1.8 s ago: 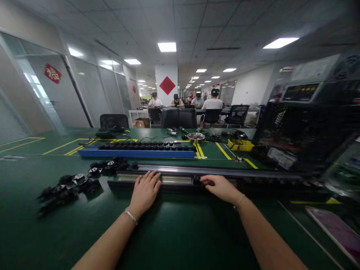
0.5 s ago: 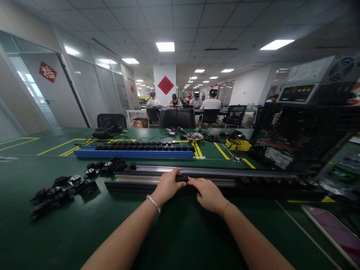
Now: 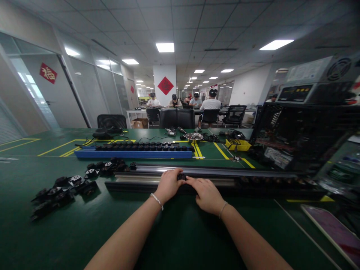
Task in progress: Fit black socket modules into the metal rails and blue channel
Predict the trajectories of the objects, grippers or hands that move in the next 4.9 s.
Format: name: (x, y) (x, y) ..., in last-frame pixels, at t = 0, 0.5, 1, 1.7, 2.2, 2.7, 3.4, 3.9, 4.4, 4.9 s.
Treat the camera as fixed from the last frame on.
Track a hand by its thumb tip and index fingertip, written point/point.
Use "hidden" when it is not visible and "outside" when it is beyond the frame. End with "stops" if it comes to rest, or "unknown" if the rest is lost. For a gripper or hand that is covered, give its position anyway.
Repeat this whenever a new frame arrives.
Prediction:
black socket module: (182, 178) (171, 179) (163, 179) (145, 178) (135, 177) (125, 174) (113, 175) (101, 174) (63, 184) hidden
left hand: (184, 181)/(183, 171) (171, 180)/(172, 170) (161, 180)/(163, 170) (142, 177)/(145, 169) (132, 177)/(135, 168) (122, 176)/(125, 168) (112, 176)/(114, 169) (100, 174)/(102, 170) (64, 185)/(67, 181) (97, 175)/(93, 169)
right hand: (200, 197)/(185, 181) (199, 196)/(187, 179) (198, 196)/(187, 180) (198, 196)/(188, 181) (198, 196)/(189, 185) stops

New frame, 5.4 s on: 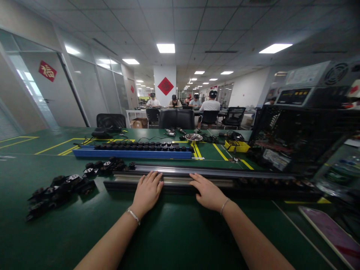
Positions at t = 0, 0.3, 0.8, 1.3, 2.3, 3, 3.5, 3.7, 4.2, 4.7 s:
black socket module: hidden (238, 181) (239, 181) (228, 181) (200, 180) (193, 180) (190, 181) (188, 181) (180, 181) (178, 179)
left hand: (163, 184)/(164, 175) (162, 184)/(164, 175) (164, 185)/(163, 175) (163, 185)/(162, 175) (163, 185)/(162, 175) (164, 185)/(162, 175) (163, 185)/(163, 174) (164, 185)/(163, 175) (164, 184)/(163, 174) (179, 183)/(175, 170)
right hand: (200, 195)/(189, 185) (241, 183)/(231, 171) (244, 185)/(236, 178) (232, 184)/(226, 178) (203, 183)/(198, 175) (196, 183)/(193, 174) (197, 184)/(194, 179) (194, 187)/(191, 183) (188, 195)/(182, 182) (190, 198)/(181, 181)

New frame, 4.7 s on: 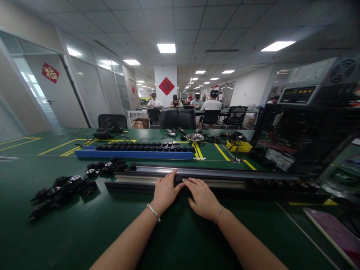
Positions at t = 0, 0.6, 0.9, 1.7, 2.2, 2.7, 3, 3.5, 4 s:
black socket module: (179, 180) (174, 179) (168, 178) (151, 177) (141, 177) (131, 176) (126, 175) (118, 175) (107, 174)
left hand: (181, 184)/(176, 170) (176, 181)/(174, 172) (169, 181)/(168, 171) (152, 179)/(151, 170) (141, 179)/(140, 170) (131, 178)/(131, 169) (127, 177)/(126, 169) (119, 176)/(118, 169) (112, 173)/(109, 169)

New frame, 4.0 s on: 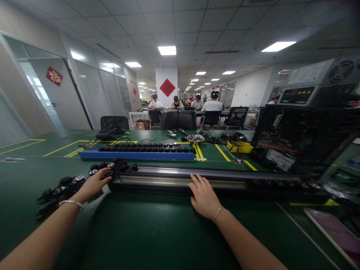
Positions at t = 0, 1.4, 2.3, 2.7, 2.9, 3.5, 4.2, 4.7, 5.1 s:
black socket module: hidden hidden (251, 183) (249, 183) (244, 182) (235, 183) (225, 182) (213, 182) (205, 182)
left hand: (114, 173)/(112, 169) (130, 178)/(129, 170) (169, 188)/(171, 181) stops
right hand: (192, 197)/(188, 187) (193, 198)/(188, 187) (254, 182)/(252, 180) (252, 183)/(247, 180) (250, 182)/(243, 176) (241, 185)/(235, 179) (229, 185)/(224, 178) (219, 182)/(212, 177) (212, 183)/(204, 176)

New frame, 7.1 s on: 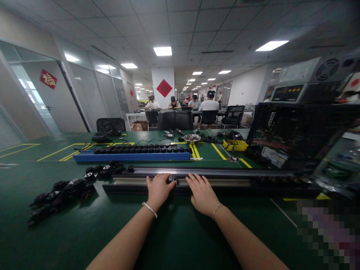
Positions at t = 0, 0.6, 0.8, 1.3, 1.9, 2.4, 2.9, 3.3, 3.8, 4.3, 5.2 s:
black socket module: (172, 179) (158, 179) (153, 179) (144, 179) (134, 179) (124, 178) (117, 178) (111, 178) (102, 177) (92, 177) hidden
left hand: (174, 181)/(172, 175) (159, 181)/(158, 176) (154, 181)/(154, 175) (144, 181)/(144, 176) (133, 180)/(135, 176) (124, 180)/(126, 174) (117, 180)/(117, 175) (110, 179)/(109, 176) unknown
right hand: (193, 195)/(185, 179) (193, 195)/(186, 179) (193, 195)/(186, 179) (193, 195)/(186, 179) (193, 195)/(188, 187) stops

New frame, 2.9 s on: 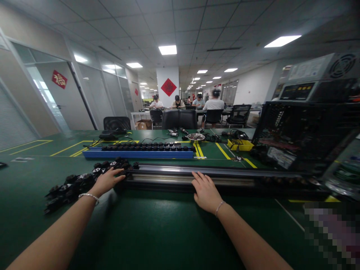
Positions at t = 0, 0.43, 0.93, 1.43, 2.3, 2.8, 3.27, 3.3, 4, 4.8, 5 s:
black socket module: (123, 174) (118, 174) (109, 173) (100, 172) hidden hidden hidden hidden hidden hidden hidden
black socket module: hidden hidden hidden hidden hidden hidden (261, 180) (261, 180) (255, 179) (242, 179) (237, 179)
left hand: (123, 175)/(123, 171) (117, 175)/(115, 172) unknown
right hand: (196, 193)/(192, 185) (196, 193)/(192, 186) (197, 193)/(192, 186) (197, 193)/(192, 186) (197, 193)/(192, 186) (212, 178)/(210, 172) unknown

